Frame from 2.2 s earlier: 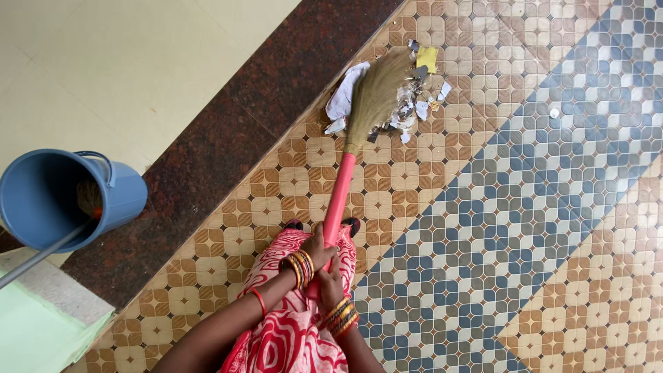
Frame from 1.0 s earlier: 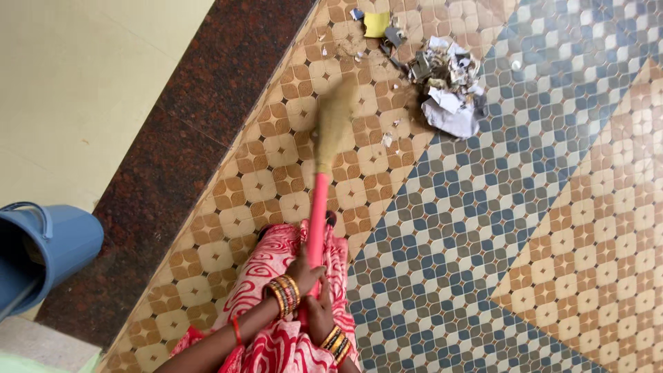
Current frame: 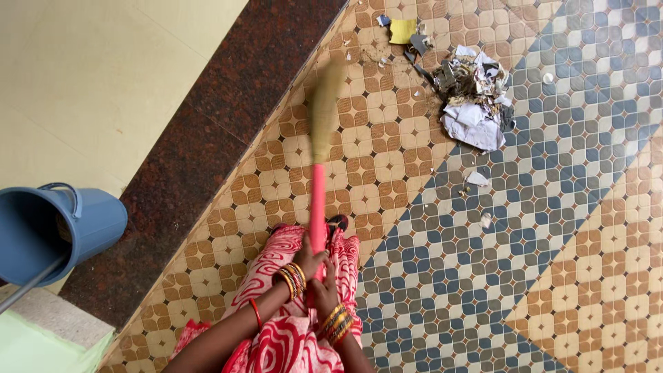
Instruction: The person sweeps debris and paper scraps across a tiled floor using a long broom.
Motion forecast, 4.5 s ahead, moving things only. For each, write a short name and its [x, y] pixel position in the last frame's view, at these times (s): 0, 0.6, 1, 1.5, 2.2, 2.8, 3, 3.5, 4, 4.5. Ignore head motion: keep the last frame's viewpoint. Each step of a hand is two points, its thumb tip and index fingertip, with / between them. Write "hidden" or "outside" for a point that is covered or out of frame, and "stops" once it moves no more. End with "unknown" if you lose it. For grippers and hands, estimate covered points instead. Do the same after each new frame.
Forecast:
grass broom with pink handle: [318, 171] [356, 155] [352, 123] [357, 61] [446, 27] [435, 8] [442, 11] [413, 91] [538, 84] [470, 36]
pile of paper scraps and debris: [472, 95] [472, 95] [472, 95] [472, 95] [472, 95] [472, 95] [472, 95] [472, 95] [629, 22] [571, 111]
left hand: [326, 253]/[312, 228] [340, 234]/[331, 210] [353, 180]/[345, 174] [361, 129]/[352, 118] [399, 106]/[392, 86] [400, 82]/[391, 71] [401, 95]/[394, 82] [396, 151]/[387, 151] [489, 145]/[474, 136] [441, 112]/[429, 108]
right hand: [314, 281]/[325, 258] [324, 254]/[338, 238] [342, 193]/[351, 184] [350, 139]/[356, 131] [387, 106]/[403, 102] [398, 72]/[409, 67] [400, 86]/[416, 77] [392, 146]/[401, 144] [490, 126]/[501, 130] [452, 107]/[459, 103]

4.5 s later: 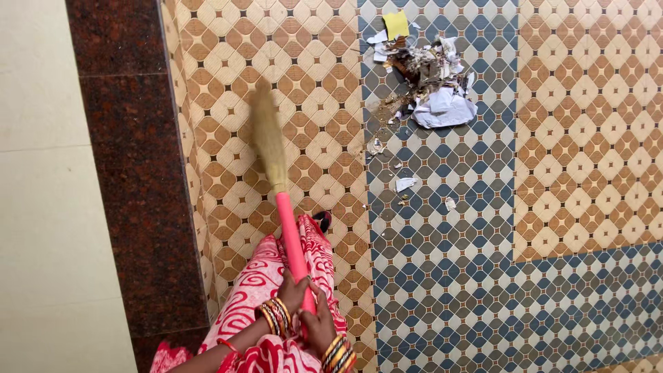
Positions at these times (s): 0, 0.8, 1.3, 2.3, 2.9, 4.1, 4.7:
grass broom with pink handle: [283, 198] [238, 173] [329, 142] [318, 75] [203, 40] outside [338, 77]
left hand: [311, 273]/[302, 266] [281, 236]/[276, 233] [336, 211]/[326, 203] [318, 154]/[307, 142] [245, 105]/[235, 107] [282, 64]/[273, 62] [262, 158]/[274, 124]
right hand: [305, 313]/[313, 284] [287, 265]/[285, 238] [323, 232]/[332, 214] [300, 164]/[315, 151] [238, 108]/[241, 95] [265, 60]/[278, 56] [292, 150]/[303, 151]

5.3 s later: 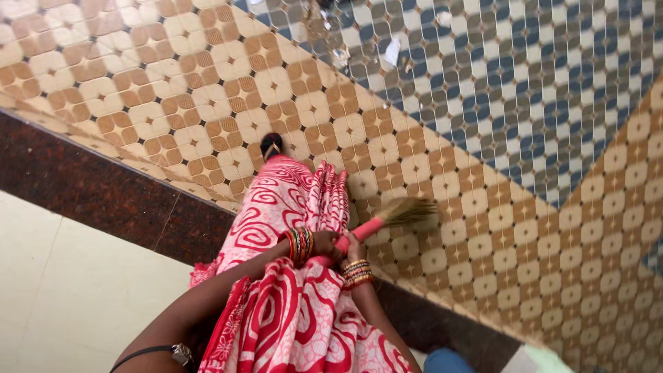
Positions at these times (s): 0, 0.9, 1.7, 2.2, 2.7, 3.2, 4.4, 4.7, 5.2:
grass broom with pink handle: [375, 224] [311, 89] [286, 60] [345, 133] [378, 212] [374, 132] [427, 201] [427, 114] [455, 152]
left hand: [340, 256]/[342, 241] [256, 173]/[253, 141] [228, 162]/[224, 128] [266, 194]/[273, 159] [321, 225]/[331, 209] [331, 180]/[327, 158] [394, 214]/[391, 203] [386, 174]/[378, 157] [400, 212]/[398, 188]
right hand: [346, 227]/[343, 228] [267, 140]/[291, 132] [239, 121]/[270, 108] [288, 161]/[315, 163] [336, 208]/[340, 212] [327, 156]/[340, 157] [388, 201]/[394, 212] [384, 148]/[405, 144] [400, 184]/[413, 182]

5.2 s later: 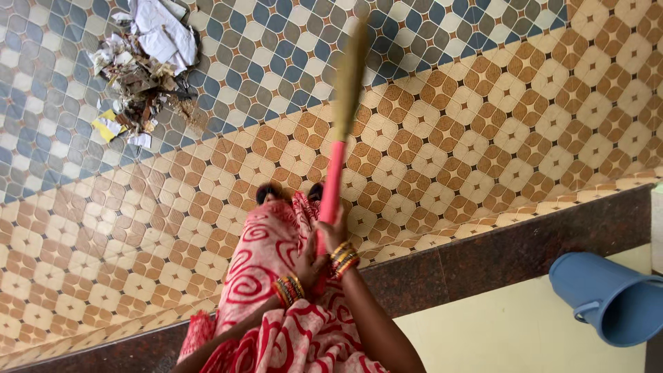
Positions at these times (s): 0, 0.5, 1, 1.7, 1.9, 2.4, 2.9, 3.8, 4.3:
grass broom with pink handle: [338, 147] [435, 217] [400, 85] [500, 136] [508, 178] [460, 77] [479, 52] [552, 30] [619, 44]
left hand: [326, 253]/[314, 227] [401, 251]/[393, 241] [388, 169]/[380, 154] [438, 192]/[440, 173] [468, 203]/[462, 194] [425, 159]/[419, 141] [441, 165]/[430, 136] [542, 116]/[521, 105] [557, 148]/[556, 119]
right hand: [313, 221]/[333, 199] [394, 225]/[402, 225] [368, 149]/[390, 134] [433, 173]/[452, 173] [460, 184]/[465, 190] [420, 134]/[440, 126] [439, 127]/[452, 115] [517, 97]/[527, 84] [569, 112]/[584, 104]

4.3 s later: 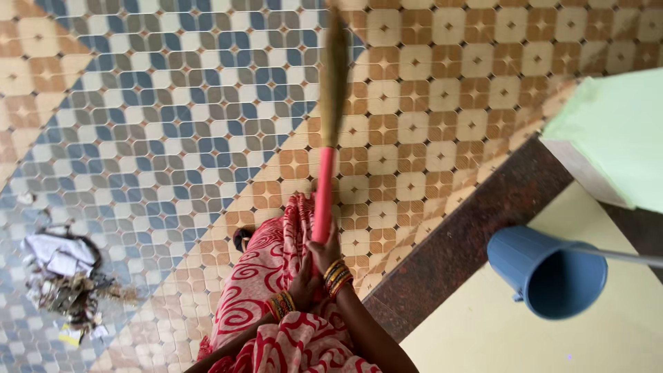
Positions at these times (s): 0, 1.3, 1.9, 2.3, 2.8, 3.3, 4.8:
grass broom with pink handle: [327, 151] [322, 97] [224, 56] [107, 42] outside outside outside
left hand: [316, 274]/[307, 247] [332, 208]/[316, 189] [262, 135]/[246, 124] [218, 103]/[190, 103] [185, 43]/[180, 49] outside/[45, 23] outside
right hand: [308, 241]/[330, 213] [315, 181]/[334, 157] [245, 126]/[248, 84] [191, 101]/[185, 68] [165, 46]/[185, 31] [65, 29]/[49, 10] outside

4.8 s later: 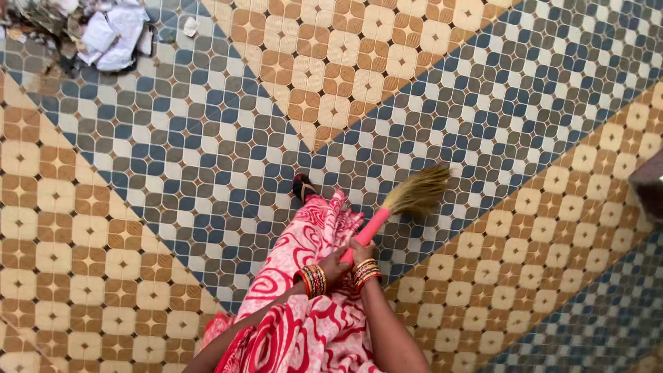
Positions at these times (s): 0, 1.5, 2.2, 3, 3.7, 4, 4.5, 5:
grass broom with pink handle: [381, 214] [221, 17] [287, 71] outside outside outside outside outside
pile of paper scraps and debris: [78, 27] [78, 27] [78, 27] [78, 27] outside outside outside outside
left hand: [344, 264]/[343, 241] [321, 94]/[293, 91] [329, 125]/[331, 131] [281, 136]/[284, 142] [179, 125]/[186, 132] [168, 113]/[176, 121] [147, 83]/[162, 96] [112, 37]/[124, 50]
right hand: [344, 233]/[367, 227] [289, 81]/[278, 55] [349, 43]/[338, 50] outside outside outside outside outside

